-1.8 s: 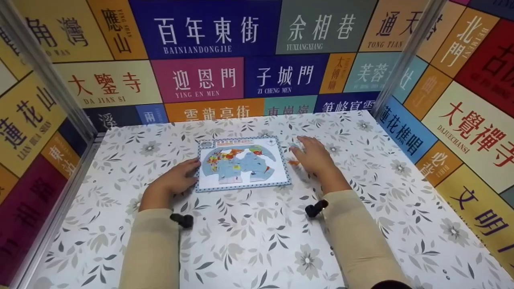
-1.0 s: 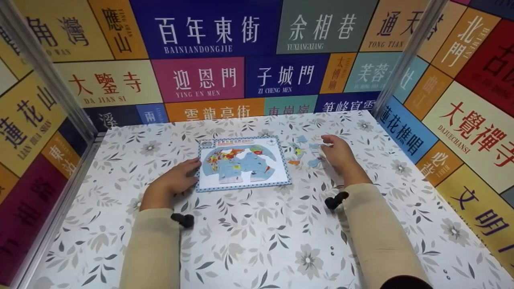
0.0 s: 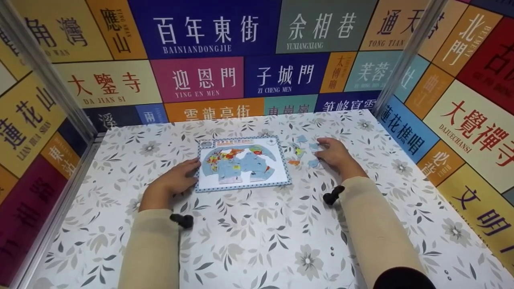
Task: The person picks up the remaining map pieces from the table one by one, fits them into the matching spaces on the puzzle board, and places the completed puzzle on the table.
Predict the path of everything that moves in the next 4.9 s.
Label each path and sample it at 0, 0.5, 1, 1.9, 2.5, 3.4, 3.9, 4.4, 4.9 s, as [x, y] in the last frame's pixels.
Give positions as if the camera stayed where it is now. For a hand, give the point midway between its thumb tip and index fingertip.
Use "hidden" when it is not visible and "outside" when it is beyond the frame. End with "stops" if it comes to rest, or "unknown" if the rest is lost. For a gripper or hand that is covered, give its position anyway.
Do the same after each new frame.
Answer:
light blue puzzle piece: [314, 147] [314, 147] [312, 148] [307, 146] [293, 147] [267, 151] [251, 156] [247, 160] [245, 167]
right hand: [321, 142] [320, 143] [319, 144] [310, 143] [296, 143] [269, 149] [254, 153] [248, 157] [249, 165]

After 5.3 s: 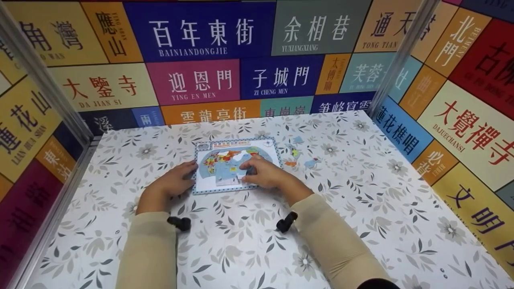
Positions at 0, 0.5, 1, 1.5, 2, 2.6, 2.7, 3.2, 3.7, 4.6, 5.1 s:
right hand: [246, 171] [247, 173] [247, 175] [247, 175] [247, 175] [248, 174] [248, 174] [249, 169] [256, 161] [281, 141] [296, 133]

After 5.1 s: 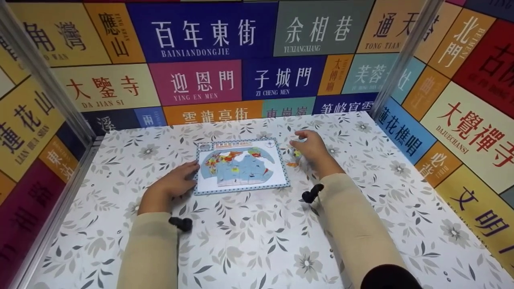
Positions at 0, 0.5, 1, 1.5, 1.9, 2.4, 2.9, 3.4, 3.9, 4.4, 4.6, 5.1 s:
light blue puzzle piece: [300, 141] [300, 141] [299, 140] [299, 140] [299, 140] [301, 139] [298, 140] [288, 140] [275, 142] [265, 144] [259, 145] [244, 152]
right hand: [298, 134] [304, 133] [304, 137] [304, 137] [304, 138] [304, 137] [302, 137] [291, 136] [278, 139] [268, 142] [261, 144] [247, 150]

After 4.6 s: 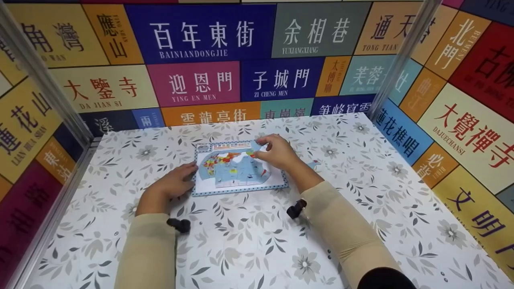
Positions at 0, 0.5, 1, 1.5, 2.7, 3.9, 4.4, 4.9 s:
light blue puzzle piece: [257, 146] [242, 153] [227, 160] [208, 169] [207, 178] stops
right hand: [259, 145] [245, 151] [230, 159] [213, 166] [216, 177] [216, 180] [216, 178] [220, 168]

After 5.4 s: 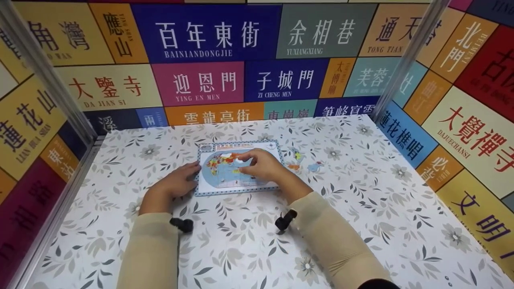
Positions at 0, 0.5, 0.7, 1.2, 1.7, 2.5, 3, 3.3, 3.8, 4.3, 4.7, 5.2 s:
light blue puzzle piece with orange edge: [314, 167] [314, 167] [314, 167] [314, 167] [314, 167] [314, 167] [314, 167] [314, 168] [313, 168] [312, 167] [311, 165] [300, 162]
right hand: [244, 161] [271, 155] [281, 153] [301, 152] [312, 152] [321, 159] [323, 160] [323, 161] [322, 162] [322, 160] [320, 159] [309, 156]

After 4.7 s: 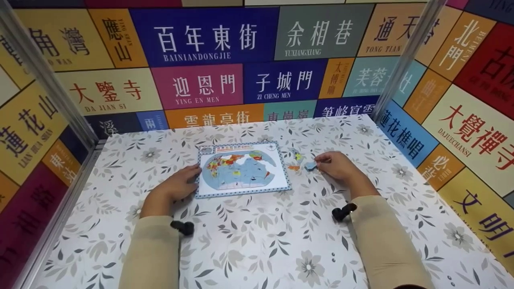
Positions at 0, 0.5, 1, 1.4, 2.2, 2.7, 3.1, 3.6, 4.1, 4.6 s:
light blue puzzle piece with orange edge: [311, 165] [300, 163] [279, 162] [268, 160] [245, 159] [241, 157] stops
right hand: [320, 159] [309, 157] [290, 155] [279, 154] [256, 151] [250, 149] stops

